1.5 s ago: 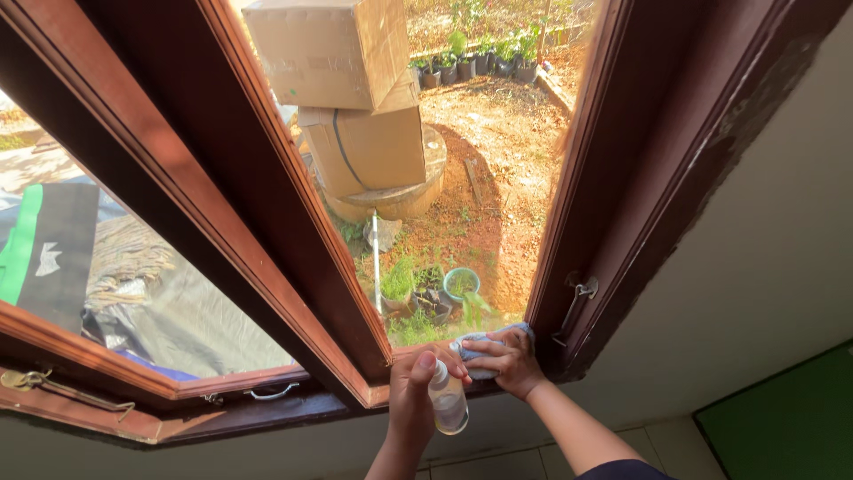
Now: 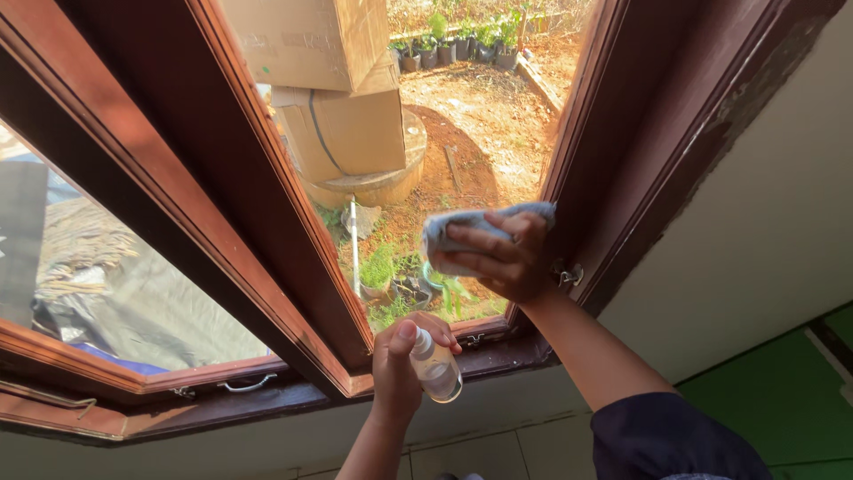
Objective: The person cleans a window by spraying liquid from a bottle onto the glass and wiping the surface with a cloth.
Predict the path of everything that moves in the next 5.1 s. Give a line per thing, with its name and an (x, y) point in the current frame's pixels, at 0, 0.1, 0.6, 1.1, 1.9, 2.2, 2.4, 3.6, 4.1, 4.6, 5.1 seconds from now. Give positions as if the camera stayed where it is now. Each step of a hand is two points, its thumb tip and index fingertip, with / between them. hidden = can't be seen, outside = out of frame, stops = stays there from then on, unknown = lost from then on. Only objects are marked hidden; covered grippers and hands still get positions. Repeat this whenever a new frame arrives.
small clear spray bottle: (436, 368) (440, 371) (448, 383) (444, 390) (414, 399) (400, 403) (373, 386) (358, 393) (361, 375) (405, 366) (453, 364)
light blue cloth: (480, 236) (481, 253) (483, 306) (467, 290) (446, 274) (458, 331) (463, 336) (381, 157) (408, 279) (423, 285) (428, 277)
left hand: (407, 325)/(440, 347) (410, 328)/(444, 349) (417, 337)/(452, 359) (414, 345)/(450, 365) (380, 354)/(417, 372) (360, 358)/(402, 373) (331, 364)/(376, 359) (319, 351)/(363, 364) (319, 338)/(366, 347) (376, 327)/(413, 342) (416, 327)/(454, 340)
right hand: (458, 258)/(447, 255) (460, 275)/(449, 270) (476, 325)/(460, 326) (463, 308)/(443, 309) (427, 294)/(421, 289) (454, 346)/(439, 349) (467, 350)/(444, 353) (367, 163)/(333, 163) (386, 312)/(380, 305) (407, 328)/(398, 304) (414, 321)/(402, 297)

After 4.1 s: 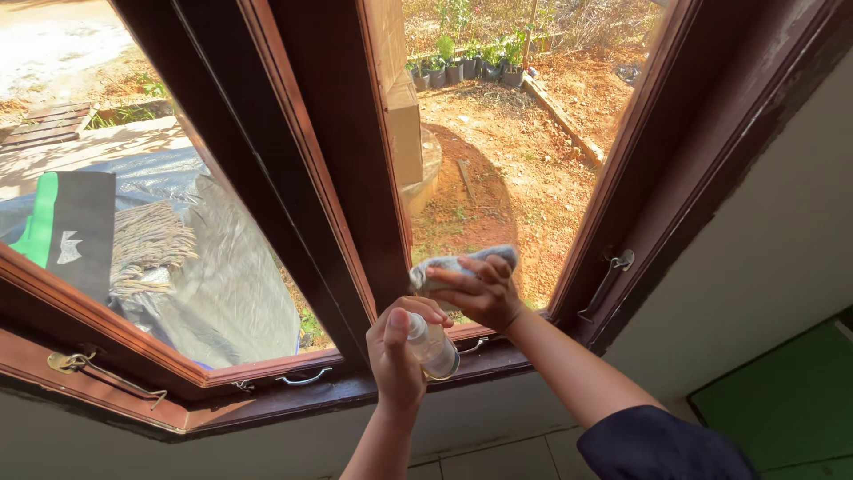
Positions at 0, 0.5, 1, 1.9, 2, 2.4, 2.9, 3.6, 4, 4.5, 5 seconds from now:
small clear spray bottle: (433, 348) (475, 340) (519, 339) (538, 340) (542, 341) (546, 351) (525, 356) (501, 370) (498, 375) (484, 375) (473, 369)
light blue cloth: (460, 269) (468, 278) (479, 267) (521, 221) (515, 249) (508, 294) (497, 137) (466, 291) (454, 222) (441, 202) (451, 281)
left hand: (398, 312)/(434, 325) (451, 303)/(479, 320) (487, 303)/(515, 319) (505, 305)/(534, 319) (509, 306)/(537, 319) (511, 315)/(540, 330) (489, 321)/(520, 334) (454, 340)/(492, 345) (452, 347)/(488, 350) (439, 347)/(474, 349) (424, 348)/(460, 347)
right hand: (438, 300)/(433, 293) (454, 318)/(444, 295) (466, 308)/(456, 285) (492, 241)/(484, 234) (494, 272)/(486, 262) (494, 326)/(485, 309) (473, 151)/(454, 150) (448, 326)/(440, 314) (438, 245)/(424, 237) (423, 221)/(405, 217) (432, 307)/(418, 297)

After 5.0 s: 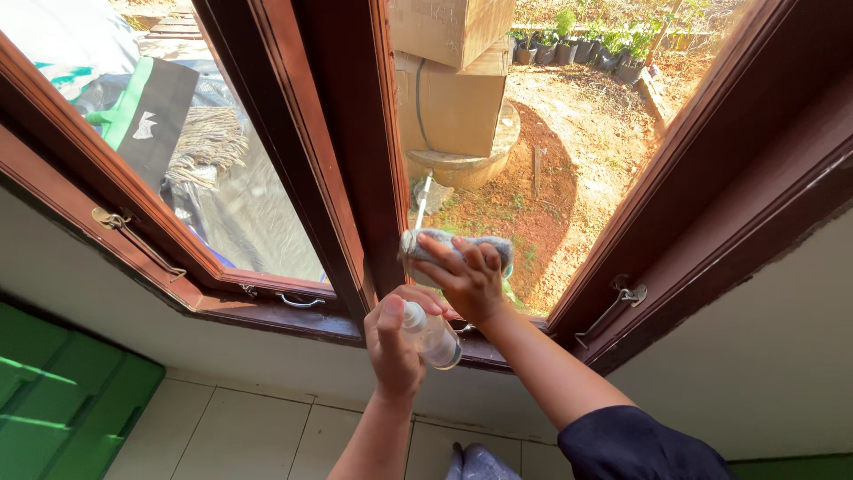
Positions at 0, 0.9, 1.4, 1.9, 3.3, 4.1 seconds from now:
small clear spray bottle: (433, 337) (428, 335) (424, 332) (417, 337) (403, 362) (388, 364)
light blue cloth: (454, 255) (480, 112) (453, 208) (457, 260) (455, 316) (456, 318)
left hand: (393, 301)/(431, 314) (386, 296)/(426, 312) (381, 296)/(421, 310) (373, 301)/(413, 315) (375, 318)/(407, 339) (372, 320)/(398, 346)
right hand: (429, 273)/(419, 259) (451, 117)/(428, 102) (419, 216)/(408, 208) (428, 271)/(418, 261) (449, 325)/(429, 317) (452, 334)/(429, 321)

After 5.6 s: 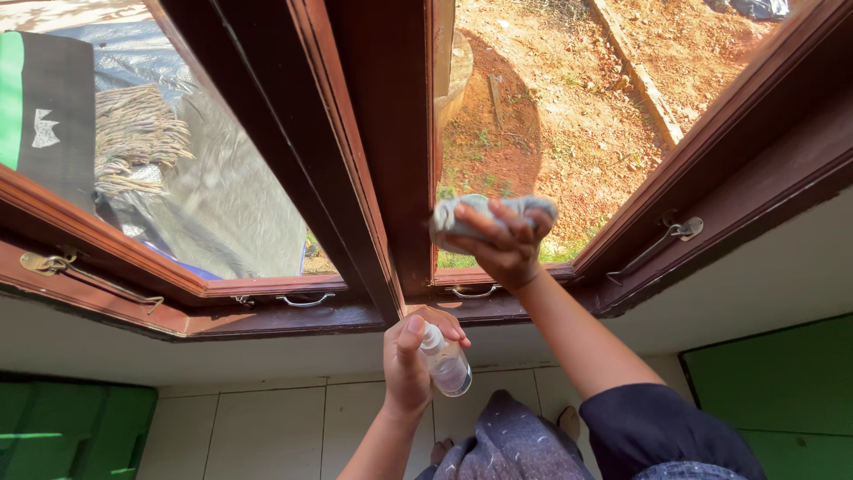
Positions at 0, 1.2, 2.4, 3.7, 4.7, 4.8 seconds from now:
small clear spray bottle: (446, 361) (445, 362) (443, 376) (467, 361) (529, 328) (530, 326)
light blue cloth: (489, 223) (525, 159) (483, 262) (496, 252) (523, 254) (521, 252)
left hand: (417, 321)/(449, 339) (418, 320)/(450, 338) (413, 329)/(446, 348) (440, 312)/(472, 334) (512, 281)/(533, 301) (511, 278)/(533, 299)
right hand: (441, 236)/(451, 235) (471, 167)/(469, 162) (475, 272)/(457, 262) (480, 264)/(459, 258) (509, 278)/(501, 272) (507, 277)/(501, 271)

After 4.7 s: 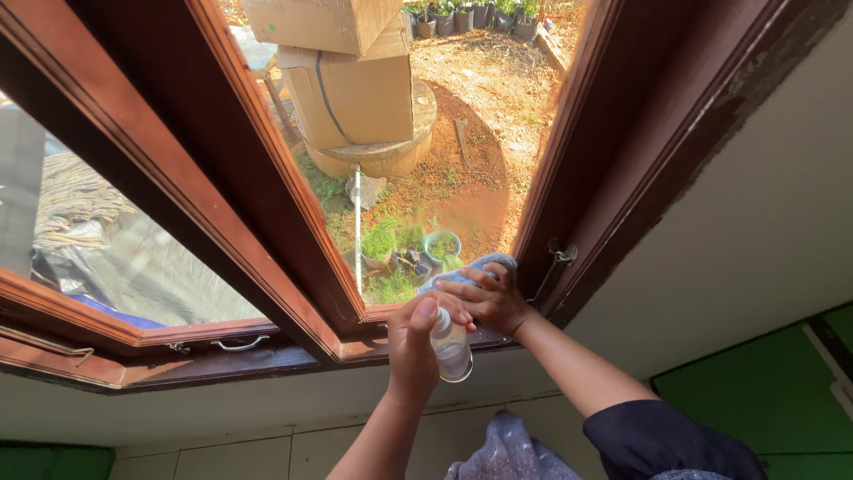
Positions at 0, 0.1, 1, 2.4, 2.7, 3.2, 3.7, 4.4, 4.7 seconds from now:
small clear spray bottle: (450, 348) (452, 346) (436, 354) (394, 387) (391, 393) (387, 393) (405, 383) (430, 377) (432, 380)
light blue cloth: (467, 279) (463, 277) (471, 177) (436, 185) (434, 240) (455, 275) (496, 187) (473, 292) (470, 317)
left hand: (428, 304)/(457, 322) (427, 301)/(457, 320) (407, 313)/(442, 331) (365, 340)/(402, 362) (363, 346)/(399, 367) (361, 348)/(396, 366) (380, 338)/(414, 358) (400, 333)/(432, 352) (405, 337)/(435, 356)
right hand: (455, 303)/(448, 298) (452, 302)/(445, 297) (448, 187)/(419, 178) (388, 207)/(389, 184) (404, 251)/(395, 245) (441, 284)/(422, 278) (467, 190)/(450, 186) (456, 299)/(441, 297) (465, 326)/(442, 320)

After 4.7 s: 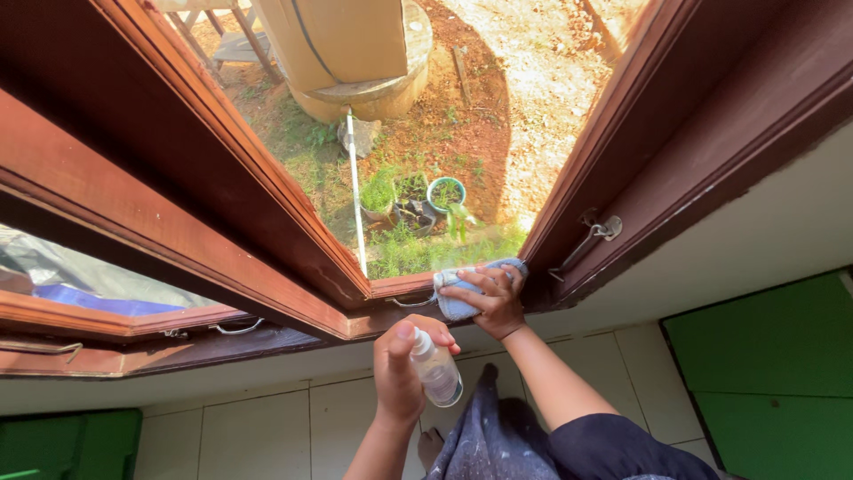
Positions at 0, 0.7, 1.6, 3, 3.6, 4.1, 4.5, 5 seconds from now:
small clear spray bottle: (436, 371) (449, 376) (446, 383) (440, 388) (433, 392) (428, 393) (411, 390) (395, 402)
light blue cloth: (476, 287) (476, 284) (476, 254) (477, 284) (455, 242) (445, 278) (450, 289) (430, 286)
left hand: (404, 327)/(439, 342) (440, 336)/(460, 354) (433, 345)/(457, 362) (427, 348)/(451, 364) (416, 350)/(443, 368) (410, 352)/(439, 368) (387, 349)/(418, 363) (362, 357)/(397, 368)
right hand: (471, 296)/(446, 292) (464, 295)/(445, 289) (451, 271)/(439, 258) (469, 293)/(446, 285) (423, 249)/(410, 244) (433, 285)/(410, 282) (449, 298)/(417, 294) (419, 300)/(396, 290)

